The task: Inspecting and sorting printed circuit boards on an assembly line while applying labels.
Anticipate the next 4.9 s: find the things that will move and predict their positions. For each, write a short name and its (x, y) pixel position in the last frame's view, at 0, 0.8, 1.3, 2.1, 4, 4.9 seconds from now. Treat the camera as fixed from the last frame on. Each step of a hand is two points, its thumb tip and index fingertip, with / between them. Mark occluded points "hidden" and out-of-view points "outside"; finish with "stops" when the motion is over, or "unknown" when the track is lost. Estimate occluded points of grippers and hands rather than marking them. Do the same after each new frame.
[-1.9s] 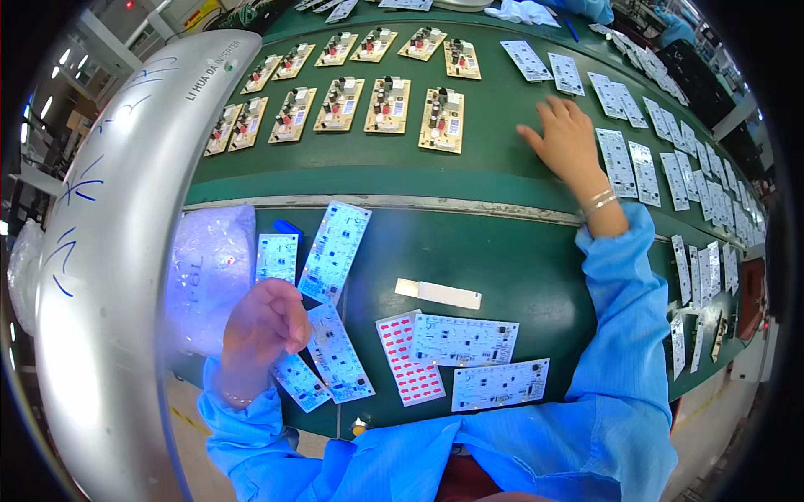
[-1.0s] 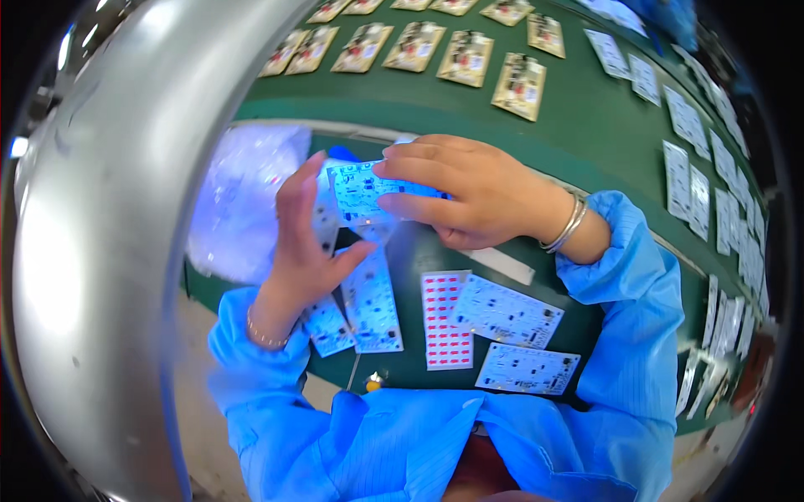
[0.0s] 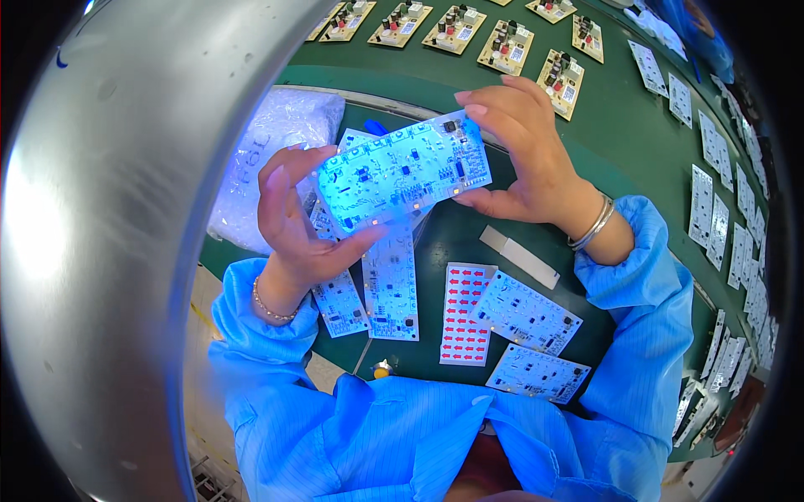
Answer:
white and tan circuit board: (403, 171) (384, 167) (397, 179) (503, 175) (600, 100) (600, 100)
white and tan circuit board: (648, 69) (648, 69) (648, 69) (648, 69) (641, 67) (448, 199)
left hand: (378, 222)/(283, 161) (283, 144)/(383, 157) (302, 152)/(382, 191) (323, 175)/(405, 207) (347, 198)/(390, 216) (398, 235)/(372, 148)
right hand: (467, 186)/(469, 112) (466, 197)/(454, 116) (492, 169)/(440, 125) (512, 131)/(464, 137) (637, 82)/(664, 74) (505, 225)/(495, 160)

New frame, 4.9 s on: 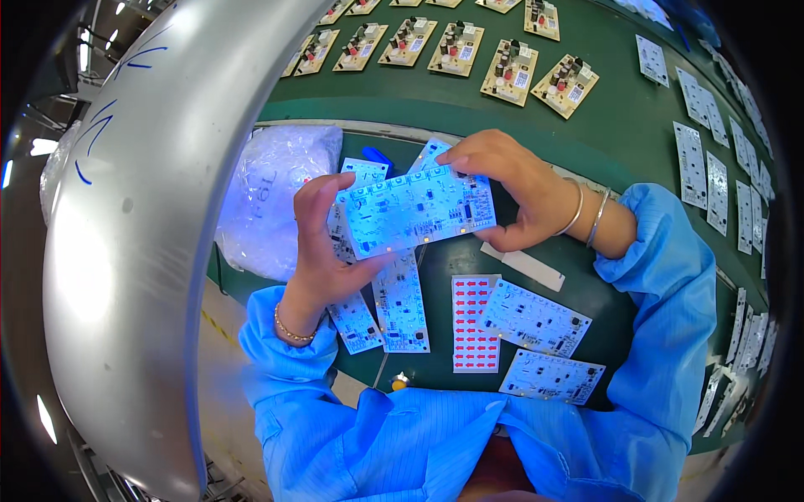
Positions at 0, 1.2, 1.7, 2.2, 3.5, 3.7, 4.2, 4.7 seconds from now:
white and tan circuit board: (416, 211) (396, 194) (404, 192) (402, 171) (420, 225) (414, 272) (564, 8) (582, 34)
left hand: (385, 252)/(342, 175) (387, 246)/(291, 179) (389, 246)/(319, 168) (321, 217)/(379, 189) (349, 241)/(387, 219) (322, 244)/(373, 243) (343, 224)/(383, 249) (338, 226)/(380, 246)
right hand: (483, 227)/(455, 165) (467, 206)/(460, 115) (471, 207)/(461, 116) (491, 210)/(469, 118) (486, 134)/(449, 147) (467, 215)/(438, 229) (587, 23)/(576, 25) (627, 55)/(638, 47)

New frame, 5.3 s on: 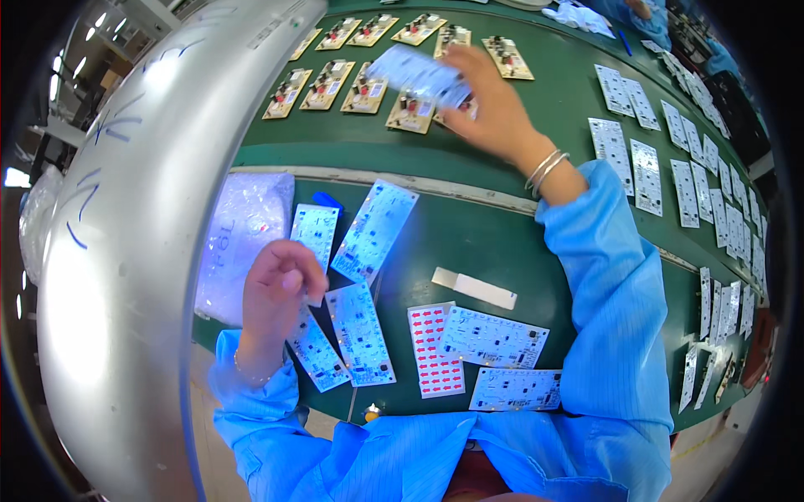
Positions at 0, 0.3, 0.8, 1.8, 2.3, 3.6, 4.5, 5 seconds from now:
white and tan circuit board: (420, 77) (337, 238) (335, 254) (330, 238) (348, 244) (371, 233) (528, 103) (515, 109)
white and tan circuit board: (611, 153) (611, 153) (611, 153) (611, 153) (611, 153) (611, 153) (611, 153) (593, 142)
left hand: (297, 276)/(309, 251) (334, 267)/(274, 204) (349, 298)/(260, 220) (349, 296)/(255, 221) (271, 243)/(322, 232) (297, 266)/(333, 202) (299, 254)/(332, 245) (291, 255)/(321, 252)
right hand: (454, 111)/(450, 64) (404, 246)/(368, 232) (413, 249)/(375, 228) (415, 223)/(391, 171) (391, 197)/(394, 205) (414, 174)/(381, 183) (558, 124)/(551, 114) (577, 156)/(601, 143)

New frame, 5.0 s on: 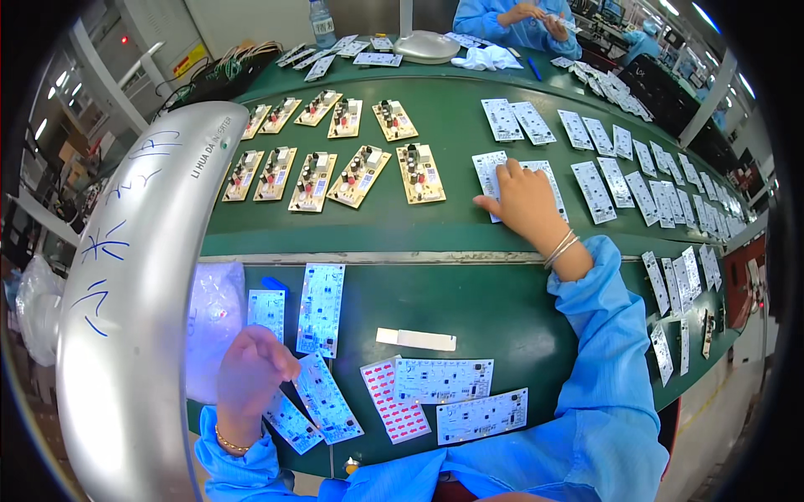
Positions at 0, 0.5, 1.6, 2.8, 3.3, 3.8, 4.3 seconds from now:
white and tan circuit board: (492, 182) (383, 285) (275, 333) (300, 335) (294, 345) (298, 344) (314, 322)
left hand: (246, 345)/(271, 339) (298, 369)/(256, 331) (291, 370)/(208, 341) (300, 378)/(216, 330) (303, 383)/(231, 332) (286, 365)/(220, 323) (266, 329)/(285, 303)
right hand: (484, 198)/(505, 178) (415, 296)/(393, 278) (341, 315)/(308, 260) (363, 325)/(328, 256) (371, 325)/(333, 260) (369, 310)/(347, 272) (357, 243)/(350, 282)

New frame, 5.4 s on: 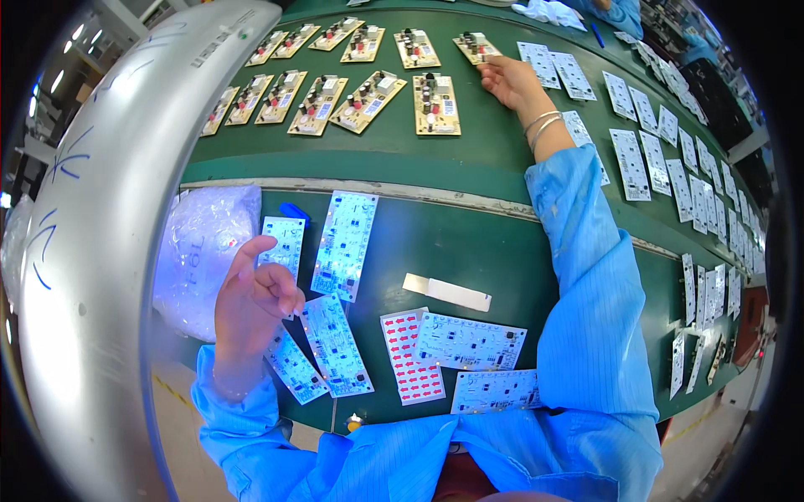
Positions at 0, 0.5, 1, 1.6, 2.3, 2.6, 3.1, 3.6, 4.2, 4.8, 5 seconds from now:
white and tan circuit board: (479, 50) (454, 60) stops
white and tan circuit board: (538, 64) (534, 64) (297, 190) (279, 267) (287, 256) (297, 247) (302, 254) (281, 247) (318, 282) (293, 290) (301, 301)
left hand: (239, 265)/(268, 239) (240, 271)/(271, 258) (300, 279)/(231, 226) (320, 318)/(220, 245) (307, 294)/(188, 247) (292, 289)/(208, 228) (298, 292)/(201, 235) (218, 271)/(238, 231) (226, 307)/(304, 280) (238, 250)/(278, 245) (242, 253)/(270, 249)
right hand: (487, 56)/(482, 60) (524, 77)/(537, 65) (367, 186)/(334, 153) (373, 239)/(337, 180) (378, 238)/(353, 168) (379, 238)/(351, 163) (383, 233)/(351, 177) (338, 191)/(346, 204) (341, 212)/(365, 253) (341, 247)/(335, 316) (343, 257)/(324, 348)

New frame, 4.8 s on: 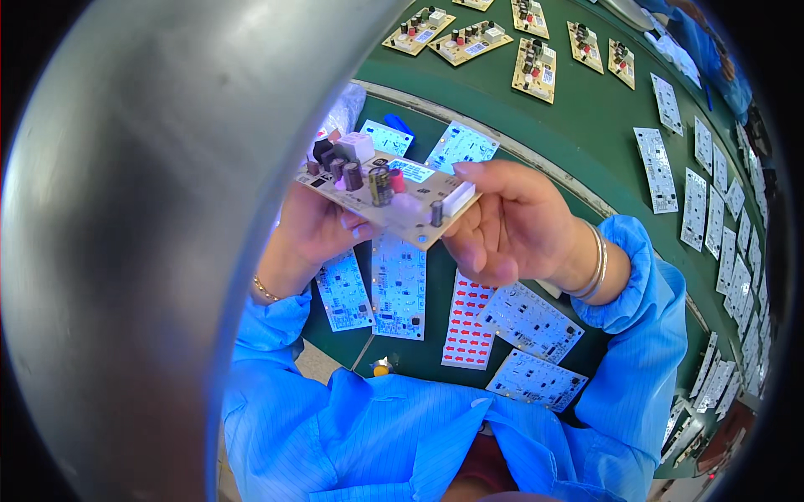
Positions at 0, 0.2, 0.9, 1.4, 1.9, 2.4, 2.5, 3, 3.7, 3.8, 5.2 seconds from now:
white and tan circuit board: (387, 195) (384, 213) (576, 88) (564, 87) stops
white and tan circuit board: (655, 169) (655, 169) (655, 169) (648, 148) (489, 138) (395, 159) (405, 146) (393, 136) (409, 120) (411, 118) (418, 97)
left hand: (321, 142)/(375, 149) (323, 148)/(361, 151) (314, 137)/(360, 152) (321, 147)/(355, 160) (401, 222)/(364, 128) (370, 212)/(282, 125) (367, 212)/(270, 131) (368, 229)/(284, 136) (351, 210)/(291, 114) (345, 207)/(299, 114) (313, 140)/(390, 138)
right hand: (476, 160)/(454, 226) (462, 176)/(420, 262) (589, 110)/(566, 119) (627, 143)/(652, 120) (506, 163)/(473, 96) (443, 185)/(404, 103) (452, 180)/(430, 85) (457, 175)/(458, 66) (460, 180)/(474, 60) (462, 177)/(476, 57) (477, 95)/(471, 51)

